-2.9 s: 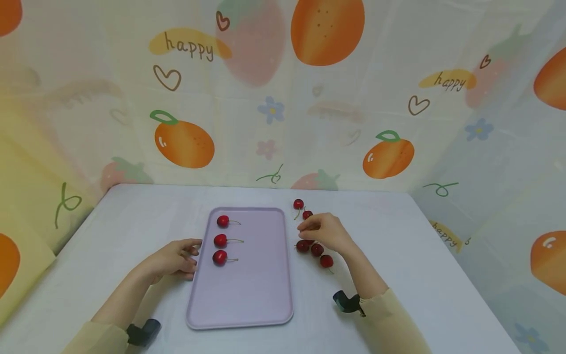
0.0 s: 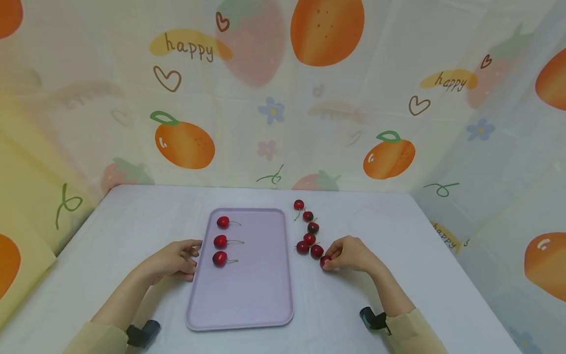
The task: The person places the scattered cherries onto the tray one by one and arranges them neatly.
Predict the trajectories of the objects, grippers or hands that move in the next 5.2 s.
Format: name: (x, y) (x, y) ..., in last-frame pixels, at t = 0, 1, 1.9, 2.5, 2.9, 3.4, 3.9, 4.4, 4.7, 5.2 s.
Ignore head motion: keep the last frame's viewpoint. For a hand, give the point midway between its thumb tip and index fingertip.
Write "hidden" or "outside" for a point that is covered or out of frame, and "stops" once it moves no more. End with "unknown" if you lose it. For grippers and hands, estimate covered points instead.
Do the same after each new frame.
red cherry: (325, 263) (321, 260) (301, 258) (277, 255) (264, 254) (247, 257) (231, 264) (221, 269) (220, 272) (220, 278)
right hand: (320, 263) (314, 260) (294, 258) (271, 255) (257, 254) (241, 257) (226, 264) (216, 269) (214, 272) (214, 277)

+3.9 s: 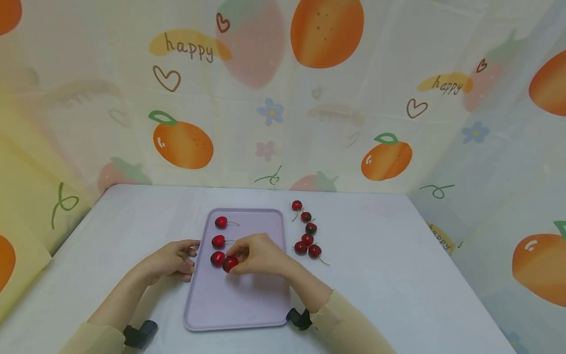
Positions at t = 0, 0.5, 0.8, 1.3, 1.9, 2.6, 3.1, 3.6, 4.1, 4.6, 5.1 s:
red cherry: (230, 265) (220, 269) (219, 272) (219, 278) stops
right hand: (225, 264) (215, 269) (213, 273) (213, 277) (213, 278) (216, 274) (219, 264) (234, 249) (254, 239) (284, 235) (311, 234)

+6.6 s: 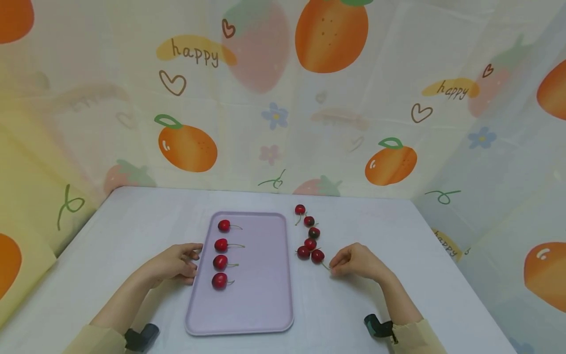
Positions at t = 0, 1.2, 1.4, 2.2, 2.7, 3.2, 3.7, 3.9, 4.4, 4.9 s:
dark red cherry: (317, 257) (317, 257) (317, 256) (316, 258) (312, 259) (310, 261) (302, 261) (296, 264) (279, 269) (261, 277)
right hand: (326, 268) (325, 270) (325, 270) (326, 270) (324, 269) (321, 269) (314, 270) (309, 271) (293, 276) (278, 280)

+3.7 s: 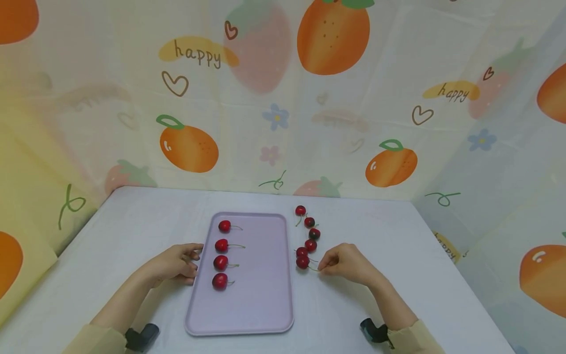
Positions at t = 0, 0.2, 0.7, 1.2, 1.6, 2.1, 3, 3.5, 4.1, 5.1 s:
dark red cherry: (302, 262) (296, 265) (279, 269) (262, 278) (250, 284) (228, 296) (215, 302) stops
right hand: (315, 270) (309, 272) (293, 277) (279, 280) (268, 286) (246, 295) (234, 298) (233, 298) (234, 299) (239, 288)

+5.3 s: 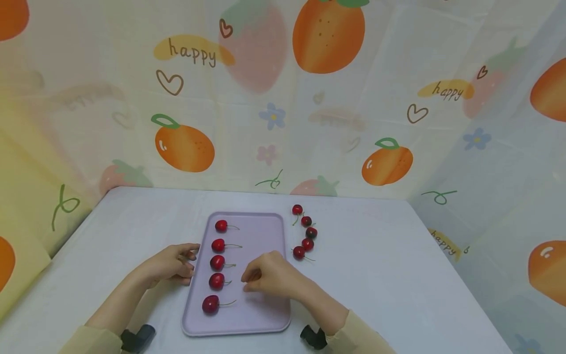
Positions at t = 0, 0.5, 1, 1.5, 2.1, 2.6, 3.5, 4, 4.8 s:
right hand: (240, 285) (257, 274) (278, 259) (296, 251) (304, 254) (307, 257) (309, 261) (309, 260) (310, 256)

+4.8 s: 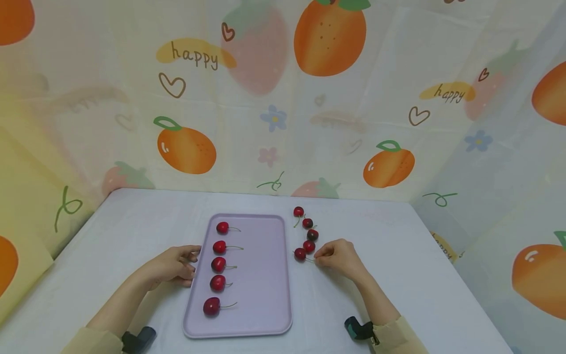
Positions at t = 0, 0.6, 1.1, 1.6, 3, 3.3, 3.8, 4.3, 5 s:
dark red cherry: (300, 255) (298, 252) (296, 247) (289, 242) (265, 229) (259, 229) stops
right hand: (311, 258) (310, 253) (307, 247) (300, 242) (275, 226) (270, 225) stops

